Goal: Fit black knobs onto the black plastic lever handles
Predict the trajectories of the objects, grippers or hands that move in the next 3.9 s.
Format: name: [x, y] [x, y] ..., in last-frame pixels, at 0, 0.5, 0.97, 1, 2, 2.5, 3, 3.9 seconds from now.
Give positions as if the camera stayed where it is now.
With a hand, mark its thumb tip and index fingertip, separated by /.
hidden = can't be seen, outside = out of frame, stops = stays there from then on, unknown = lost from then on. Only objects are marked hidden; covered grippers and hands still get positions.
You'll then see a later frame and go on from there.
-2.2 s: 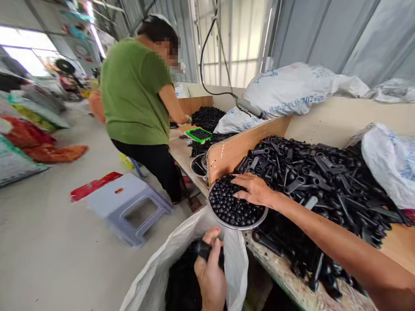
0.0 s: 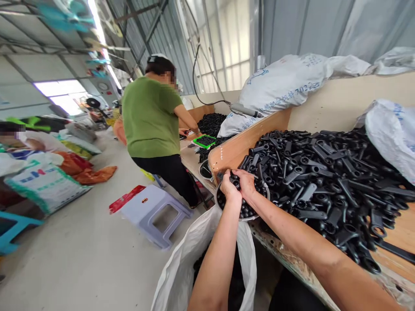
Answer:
black plastic lever handle: [222, 175] [315, 207] outside outside outside outside outside outside
handful of black knobs: [235, 181] [356, 182] outside outside [412, 260] outside [408, 253] [408, 253]
right hand: [235, 170]/[233, 171] [390, 170]/[386, 167] outside outside outside outside outside [321, 211]/[314, 191]

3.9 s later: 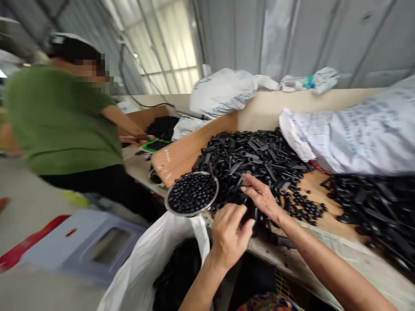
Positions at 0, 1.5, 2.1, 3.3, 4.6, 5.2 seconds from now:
handful of black knobs: hidden hidden [195, 184] [231, 157] [305, 201] [301, 204]
left hand: [248, 221]/[247, 210] [177, 179]/[185, 179] [189, 180]/[192, 182] [230, 143]/[230, 143] [309, 181]/[311, 182] unknown
right hand: [244, 189]/[241, 176] [198, 187]/[200, 178] [194, 180]/[196, 177] [233, 145]/[234, 143] [312, 183]/[306, 178] [328, 182]/[313, 182]

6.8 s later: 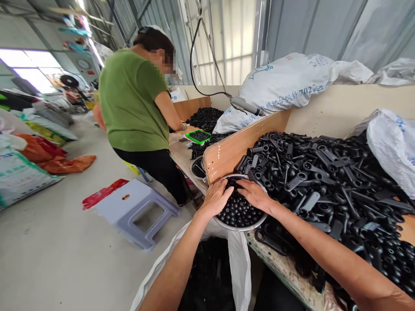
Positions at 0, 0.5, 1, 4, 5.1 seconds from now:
black plastic lever handle: [360, 310] [360, 310] [360, 310] [360, 310] outside
handful of black knobs: [234, 192] [237, 191] [245, 184] outside hidden
left hand: [231, 187]/[230, 182] [233, 181]/[238, 183] [243, 171]/[245, 171] unknown

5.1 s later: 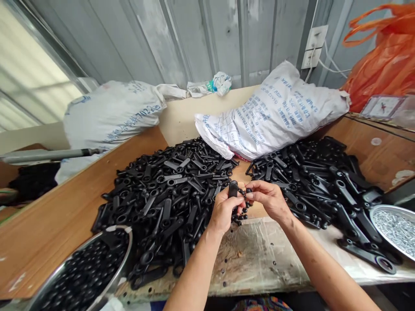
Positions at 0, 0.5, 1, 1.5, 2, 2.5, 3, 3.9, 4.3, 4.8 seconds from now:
black plastic lever handle: [233, 190] [229, 213] [230, 213] [231, 214] [232, 213] [241, 218] [257, 203] [289, 172] hidden hidden
small round black knob: [248, 190] [243, 205] [237, 212] [235, 212] [235, 212] [250, 220] hidden hidden hidden hidden
left hand: [242, 199]/[243, 190] [236, 216]/[235, 207] [235, 216]/[233, 206] [233, 218]/[231, 205] [233, 218]/[232, 207] [241, 228]/[245, 215] [261, 245]/[265, 237] [218, 268]/[208, 250] [202, 271]/[192, 255] [202, 283]/[198, 267]
right hand: [248, 196]/[246, 191] [241, 210]/[242, 206] [235, 216]/[235, 214] [237, 213]/[235, 212] [237, 209]/[238, 215] [249, 203]/[246, 202] [256, 225]/[249, 203] [288, 174]/[294, 174] [233, 224]/[236, 230] [192, 237]/[196, 240]

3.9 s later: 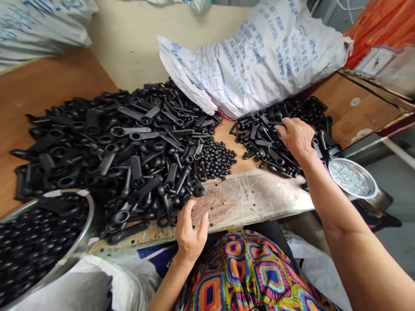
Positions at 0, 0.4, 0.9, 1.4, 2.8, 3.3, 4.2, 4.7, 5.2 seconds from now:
black plastic lever handle: hidden hidden [173, 205] [163, 208] [206, 202] [227, 198] [232, 203] [244, 195] [260, 170]
small round black knob: hidden hidden hidden hidden [233, 178] [240, 198] [244, 203] hidden hidden
left hand: [205, 216]/[195, 202] [189, 220]/[177, 209] [190, 228]/[185, 217] [192, 232]/[195, 220] [215, 206]/[215, 201] [231, 203]/[234, 200] [231, 207]/[233, 195] [237, 199]/[240, 186] [241, 200]/[244, 199]
right hand: [279, 131]/[283, 131] [219, 179]/[222, 184] [175, 193]/[181, 196] [166, 200]/[170, 200] [233, 181]/[231, 177] [238, 203]/[234, 199] [243, 206]/[239, 203] [269, 180]/[261, 169] [242, 196]/[235, 183]

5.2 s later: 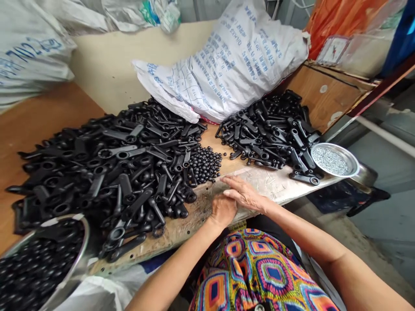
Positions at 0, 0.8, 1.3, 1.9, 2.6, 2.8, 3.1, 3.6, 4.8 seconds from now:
black plastic lever handle: [243, 166] [260, 124] hidden hidden hidden hidden hidden hidden hidden
black plastic lever handle: hidden hidden hidden [184, 182] [188, 184] [194, 203] [204, 197] [198, 205] [225, 194]
small round black knob: hidden hidden [223, 154] [223, 154] [223, 154] [223, 154] [223, 154] [222, 153] [237, 190]
left hand: [230, 198]/[234, 197] [209, 204]/[192, 192] [198, 215]/[188, 203] [163, 252]/[161, 245] [185, 230]/[186, 220] [195, 213]/[190, 199] [196, 207]/[180, 193] [202, 201]/[205, 197] [225, 195]/[230, 188]
right hand: [226, 194]/[220, 182] [263, 126]/[263, 128] [219, 158]/[220, 158] [191, 182]/[194, 184] [197, 190]/[197, 191] [204, 209]/[203, 211] [210, 204]/[208, 208] [219, 155]/[219, 156] [240, 187]/[234, 188]

